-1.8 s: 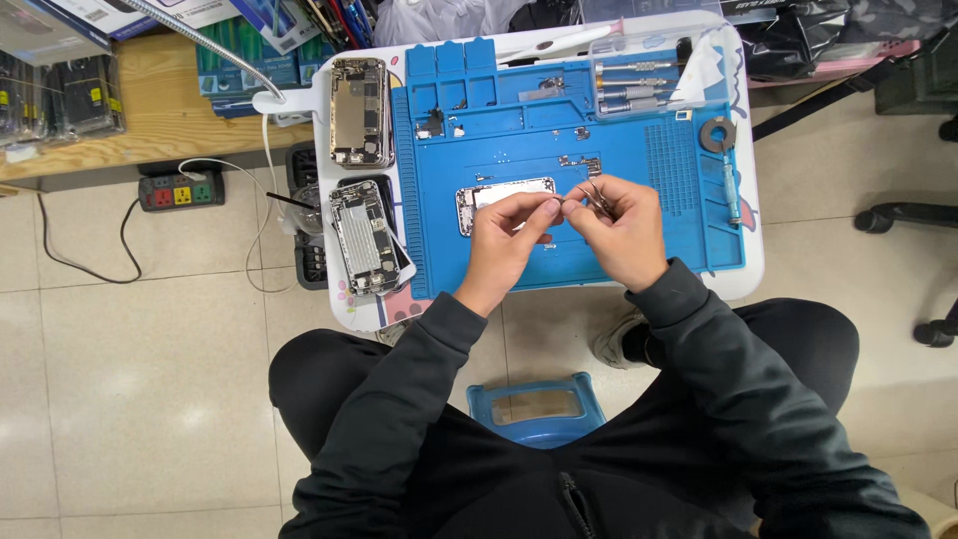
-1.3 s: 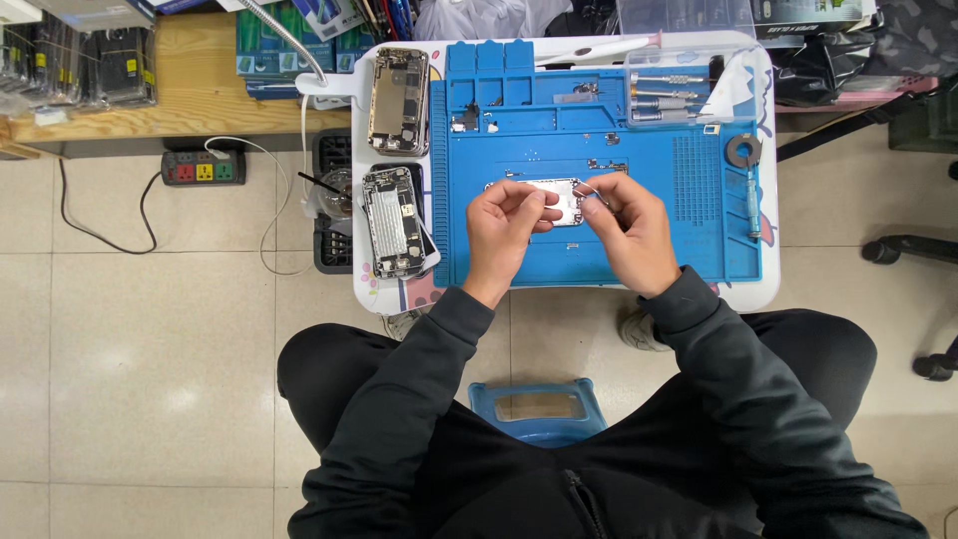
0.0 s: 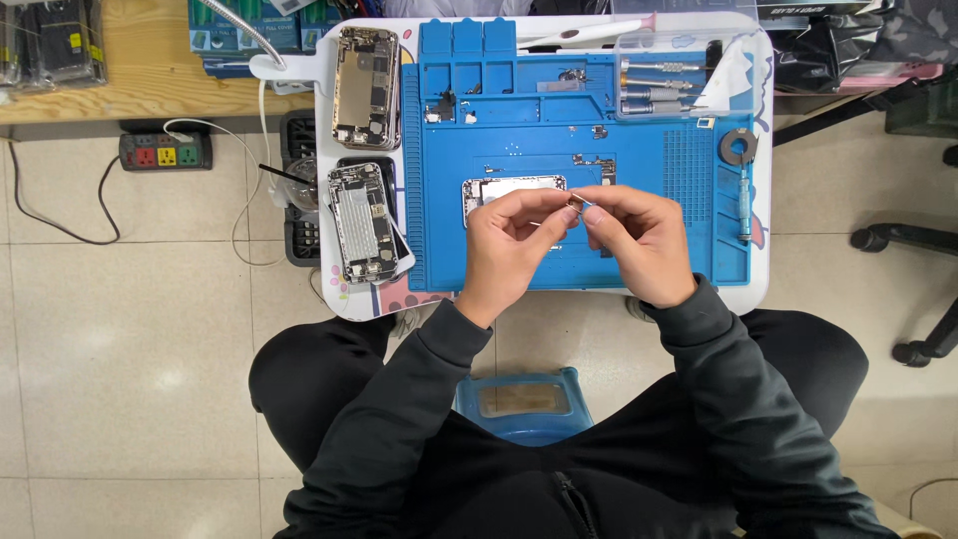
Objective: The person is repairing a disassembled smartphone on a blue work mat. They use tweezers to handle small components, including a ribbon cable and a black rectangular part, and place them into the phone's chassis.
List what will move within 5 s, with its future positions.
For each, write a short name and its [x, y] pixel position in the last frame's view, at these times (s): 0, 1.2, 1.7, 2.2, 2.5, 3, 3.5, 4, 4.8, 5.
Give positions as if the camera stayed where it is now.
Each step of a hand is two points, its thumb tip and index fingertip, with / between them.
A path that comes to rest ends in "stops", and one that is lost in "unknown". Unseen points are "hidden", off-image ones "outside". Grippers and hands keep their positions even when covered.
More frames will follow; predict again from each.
metal tweezers: [602, 214] [607, 217] [605, 218] [603, 221] [602, 222] [606, 220] [610, 221] [609, 222] [681, 190] [671, 196]
left hand: [575, 214]/[570, 193] [572, 213]/[566, 195] [572, 210]/[569, 198] [568, 214]/[566, 203] [569, 213]/[568, 203] [573, 215]/[572, 203] [576, 213]/[574, 202] [575, 214]/[574, 201] [491, 111]/[496, 114] [496, 99]/[495, 105]
right hand: [584, 209]/[569, 196] [591, 214]/[575, 198] [586, 213]/[575, 196] [585, 215]/[575, 198] [584, 216]/[574, 199] [588, 217]/[580, 199] [591, 219]/[583, 200] [589, 218]/[584, 199] [666, 183]/[655, 167] [660, 195]/[650, 177]

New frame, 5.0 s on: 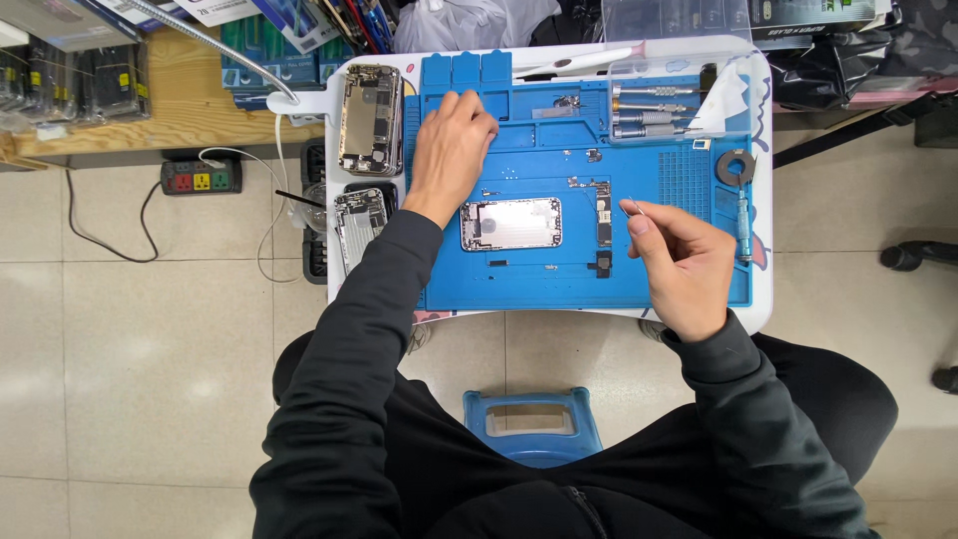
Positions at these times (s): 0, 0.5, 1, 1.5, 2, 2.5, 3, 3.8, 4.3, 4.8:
metal tweezers: [647, 222] [640, 232] [636, 233] [631, 229] [635, 218] [657, 227] [677, 232] [666, 237] stops
light blue precision screwdriver: [744, 225] [744, 225] [744, 225] [744, 225] [744, 225] hidden hidden hidden [741, 209] [725, 213]
left hand: [488, 129]/[486, 135] [482, 130]/[484, 133] [487, 132]/[482, 127] [481, 120]/[484, 116] [441, 195]/[439, 198] [480, 242]/[477, 214] [479, 250]/[481, 217] [483, 246]/[493, 221] stops
right hand: [635, 221]/[627, 204] [627, 228]/[620, 215] [625, 231]/[618, 219] [618, 225]/[612, 215] [627, 214]/[635, 201] [634, 222]/[641, 203] [665, 229]/[670, 215] [671, 218]/[687, 211] [738, 224]/[756, 221] [719, 207]/[725, 202]

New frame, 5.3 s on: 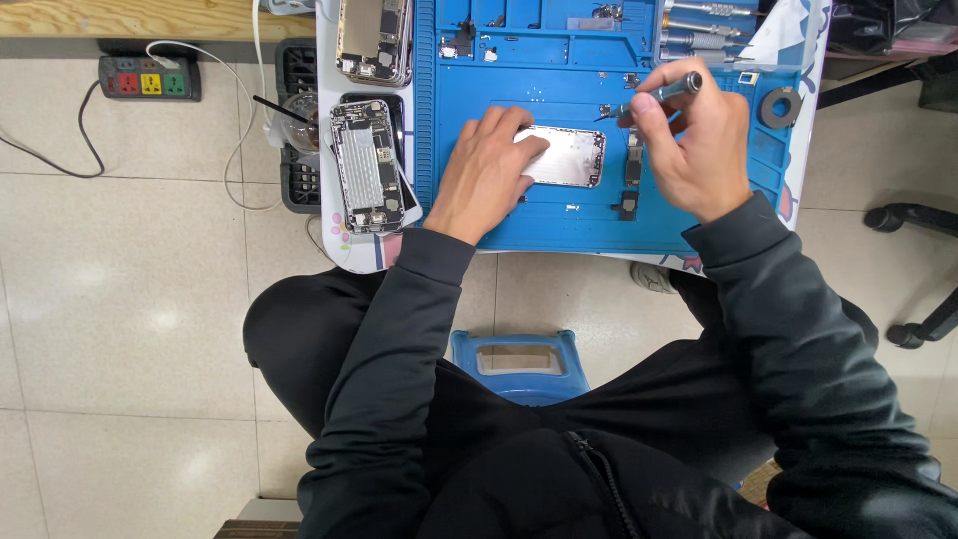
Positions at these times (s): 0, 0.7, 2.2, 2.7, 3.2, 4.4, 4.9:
light blue precision screwdriver: [656, 97] [586, 108] hidden hidden hidden [568, 113] [566, 115]
right hand: [636, 95]/[643, 90] [568, 112]/[575, 109] [555, 103]/[537, 85] [548, 101]/[548, 89] [556, 105]/[546, 92] [558, 115]/[560, 104] [560, 116]/[562, 107]

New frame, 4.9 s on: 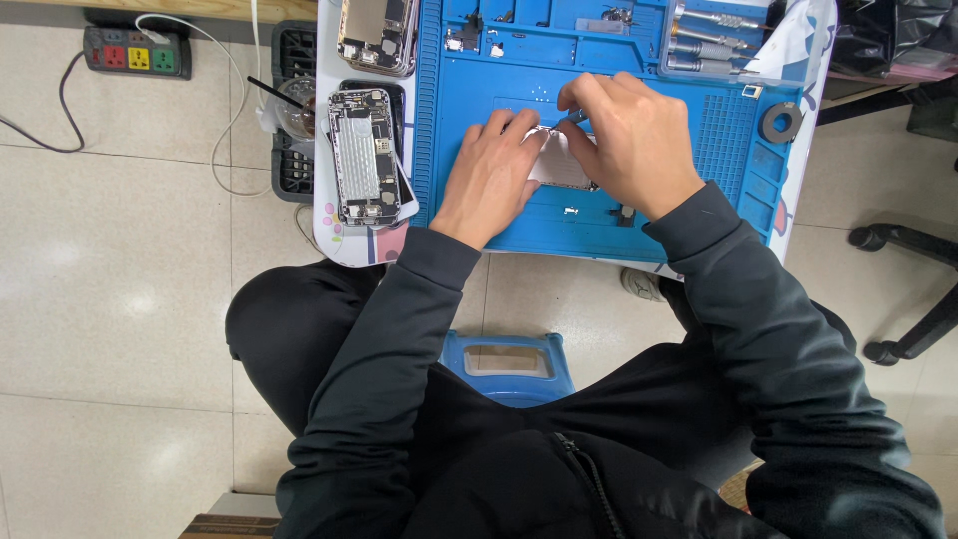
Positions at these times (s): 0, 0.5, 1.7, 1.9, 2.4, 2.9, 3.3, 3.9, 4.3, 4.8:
light blue precision screwdriver: [575, 115] [581, 115] [713, 133] [712, 134] [712, 127] [717, 133] [723, 133] [721, 145] [729, 150] [718, 150]
left hand: [533, 183]/[542, 136] [530, 183]/[539, 138] [646, 214]/[663, 165] [647, 211]/[661, 160] [665, 208]/[670, 142] [663, 213]/[668, 139] [663, 211]/[670, 152] [672, 181]/[659, 138] [676, 182]/[662, 135] [682, 175]/[669, 126]
right hand: [568, 116]/[571, 106] [577, 119]/[577, 105] [700, 133]/[716, 120] [698, 136]/[711, 122] [698, 133]/[711, 118] [704, 136]/[719, 119] [705, 136]/[721, 127] [705, 145]/[720, 134] [710, 149]/[721, 139] [699, 148]/[710, 140]

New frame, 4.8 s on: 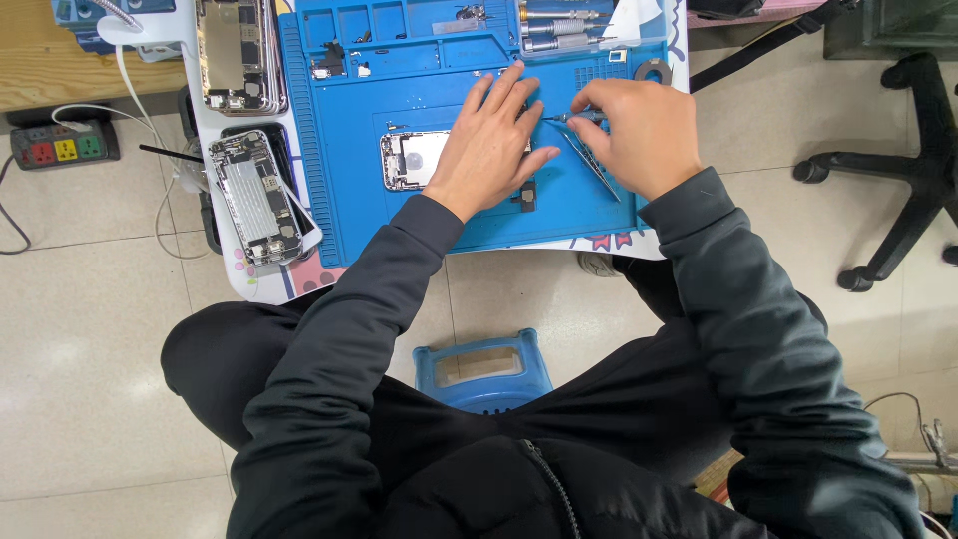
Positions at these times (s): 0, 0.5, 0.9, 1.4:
light blue precision screwdriver: [587, 118] [588, 118] [601, 110] [654, 62]
left hand: [559, 149]/[538, 106] [559, 155]/[537, 118] [563, 155]/[531, 119] [529, 125]/[517, 118]
right hand: [569, 120]/[578, 110] [574, 118]/[583, 109] [583, 110]/[597, 103] [648, 71]/[647, 46]

